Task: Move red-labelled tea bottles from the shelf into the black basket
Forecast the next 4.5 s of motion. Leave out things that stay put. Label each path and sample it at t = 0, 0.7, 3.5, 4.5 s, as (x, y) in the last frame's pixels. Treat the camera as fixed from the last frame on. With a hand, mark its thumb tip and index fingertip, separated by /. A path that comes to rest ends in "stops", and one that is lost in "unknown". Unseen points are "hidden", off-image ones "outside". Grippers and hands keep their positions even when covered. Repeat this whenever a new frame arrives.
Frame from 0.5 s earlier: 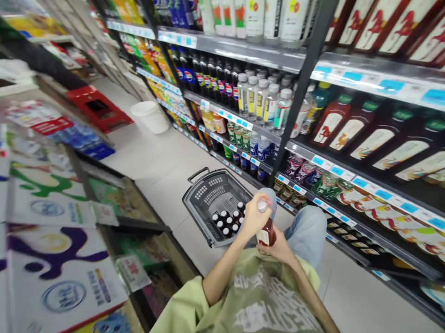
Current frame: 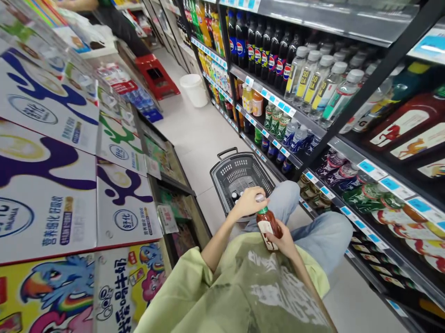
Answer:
red-labelled tea bottle: (268, 227) (244, 185) hidden hidden
left hand: (267, 199)/(264, 200) (249, 180)/(246, 177) (268, 210)/(273, 200) (267, 210)/(274, 199)
right hand: (266, 231)/(267, 219) (262, 214)/(265, 202) (335, 169)/(337, 157) unknown

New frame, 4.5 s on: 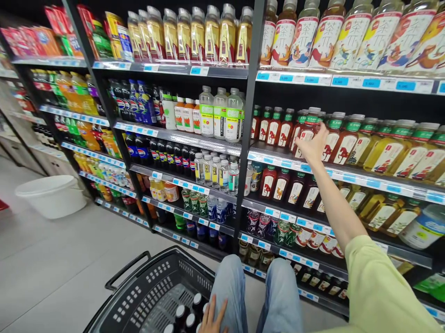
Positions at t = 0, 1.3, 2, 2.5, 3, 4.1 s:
red-labelled tea bottle: (306, 135) (257, 321) (258, 319) (257, 316) (267, 312) (253, 300)
left hand: (222, 326)/(226, 299) outside/(260, 317) outside/(258, 318) outside/(256, 311) outside/(259, 305) outside/(248, 300)

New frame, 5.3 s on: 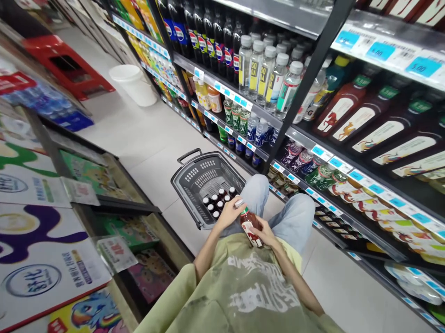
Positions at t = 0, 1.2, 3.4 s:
red-labelled tea bottle: (250, 226) (220, 173) hidden
left hand: (246, 203)/(243, 206) (223, 167)/(217, 167) (250, 184)/(250, 178)
right hand: (248, 229)/(246, 217) (314, 150)/(324, 142) (314, 150)/(315, 142)

